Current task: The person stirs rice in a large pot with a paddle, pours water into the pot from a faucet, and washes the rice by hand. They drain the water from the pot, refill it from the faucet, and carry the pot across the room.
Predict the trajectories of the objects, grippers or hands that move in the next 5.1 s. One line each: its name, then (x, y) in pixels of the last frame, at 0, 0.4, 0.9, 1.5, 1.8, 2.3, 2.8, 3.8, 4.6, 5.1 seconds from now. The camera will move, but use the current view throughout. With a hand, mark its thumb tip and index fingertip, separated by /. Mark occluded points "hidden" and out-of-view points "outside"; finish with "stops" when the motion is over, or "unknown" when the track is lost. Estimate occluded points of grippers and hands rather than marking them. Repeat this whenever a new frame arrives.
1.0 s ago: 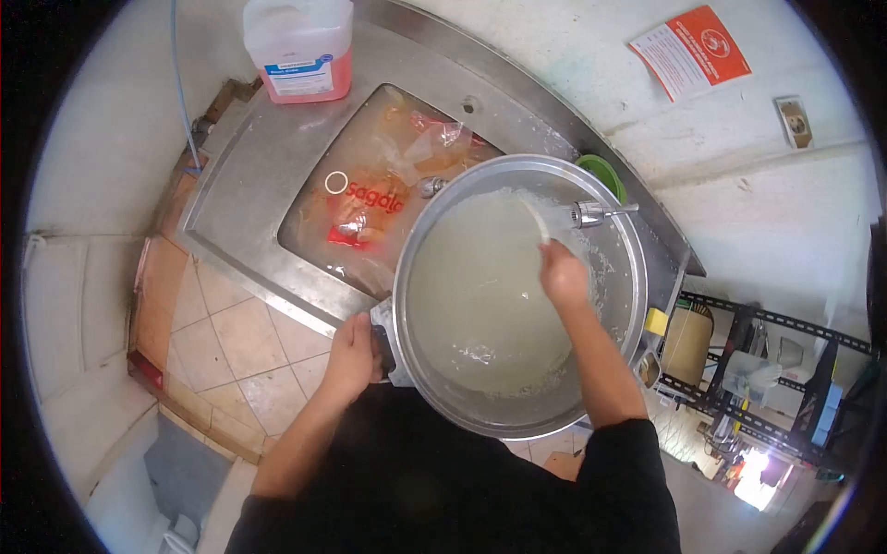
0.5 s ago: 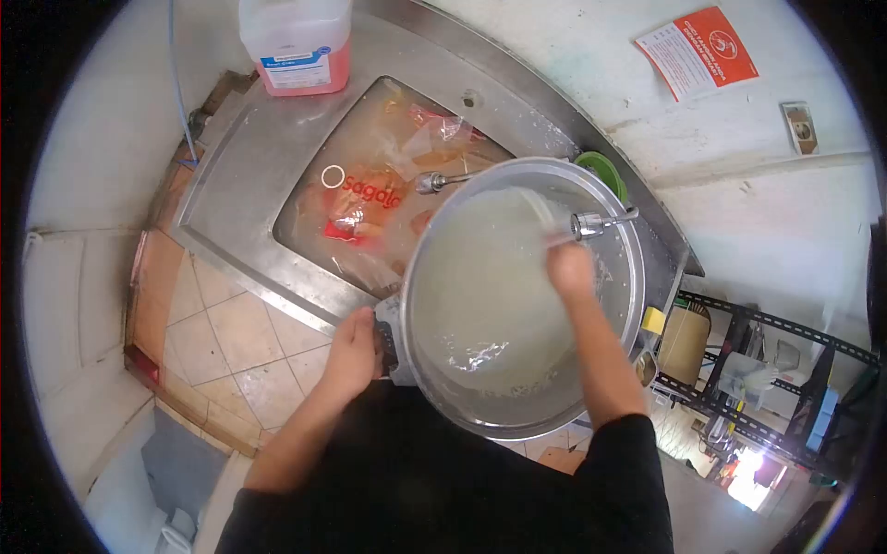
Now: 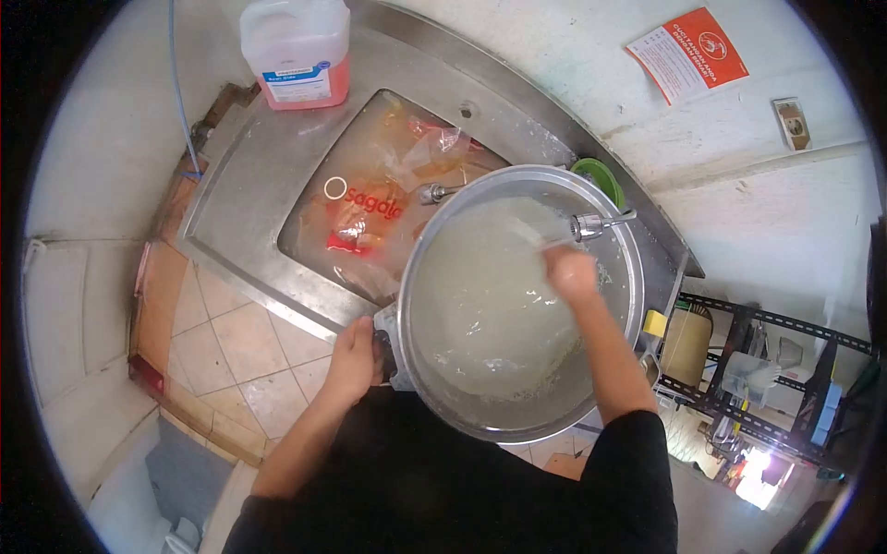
large metal pot of rice: (520, 303) (525, 308) (547, 320) (546, 328) (552, 322) (556, 324) (558, 313) (538, 326) (506, 320) (348, 379)
white rice paddle: (529, 234) (506, 224) (565, 302) (646, 411) (646, 411) (646, 411) hidden hidden hidden hidden
chrome faucet handle: hidden hidden (623, 235) (623, 235) (623, 235) (623, 235) (611, 230) (636, 249) hidden hidden
left hand: (367, 316)/(374, 338) (367, 314)/(371, 336) (369, 315)/(373, 339) (373, 312)/(385, 331) (375, 313)/(384, 337) (376, 326)/(383, 350) (369, 323)/(382, 347) (362, 340)/(369, 368) (326, 367)/(342, 387) (150, 416)/(167, 435)
right hand: (533, 253)/(534, 250) (511, 249)/(509, 245) (579, 324)/(579, 320) (646, 360)/(648, 355) (631, 475)/(600, 469) (603, 389)/(590, 380) (615, 232)/(609, 238) (638, 258)/(620, 265) (634, 221)/(631, 240) (609, 237)/(588, 259)

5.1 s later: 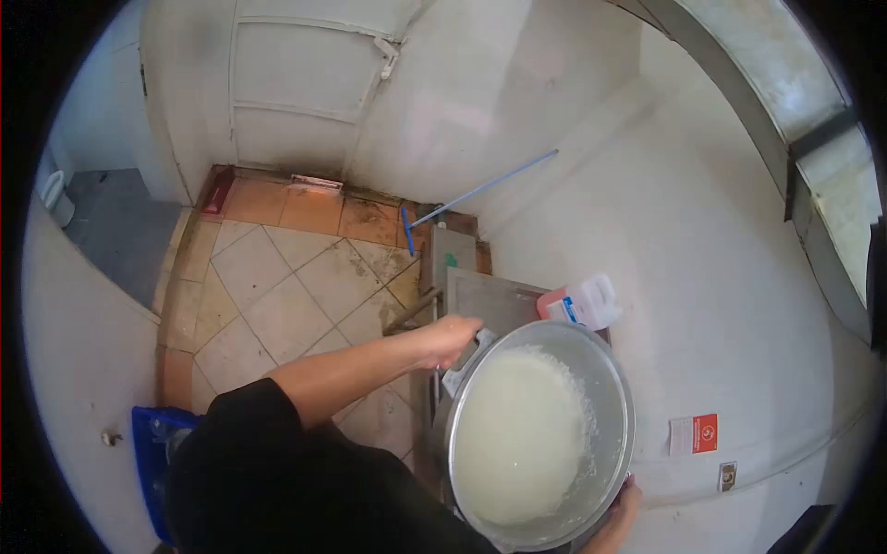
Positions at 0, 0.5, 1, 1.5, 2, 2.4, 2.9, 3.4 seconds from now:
large metal pot of rice: (541, 436) (434, 271) (425, 181) (457, 178) (477, 210) (476, 235) (483, 242) (483, 245)
left hand: (478, 320)/(468, 336) (371, 170)/(368, 183) (354, 127)/(350, 134) (407, 134)/(403, 137) (455, 174)/(449, 179) (459, 201)/(451, 205) (464, 202)/(458, 208) (439, 200)/(430, 203)
right hand: (630, 471)/(619, 473) (541, 343)/(532, 346) (484, 246)/(470, 254) (487, 244)/(475, 250) (503, 279)/(495, 278) (493, 303)/(484, 302) (487, 308)/(480, 306) (462, 265)/(462, 271)

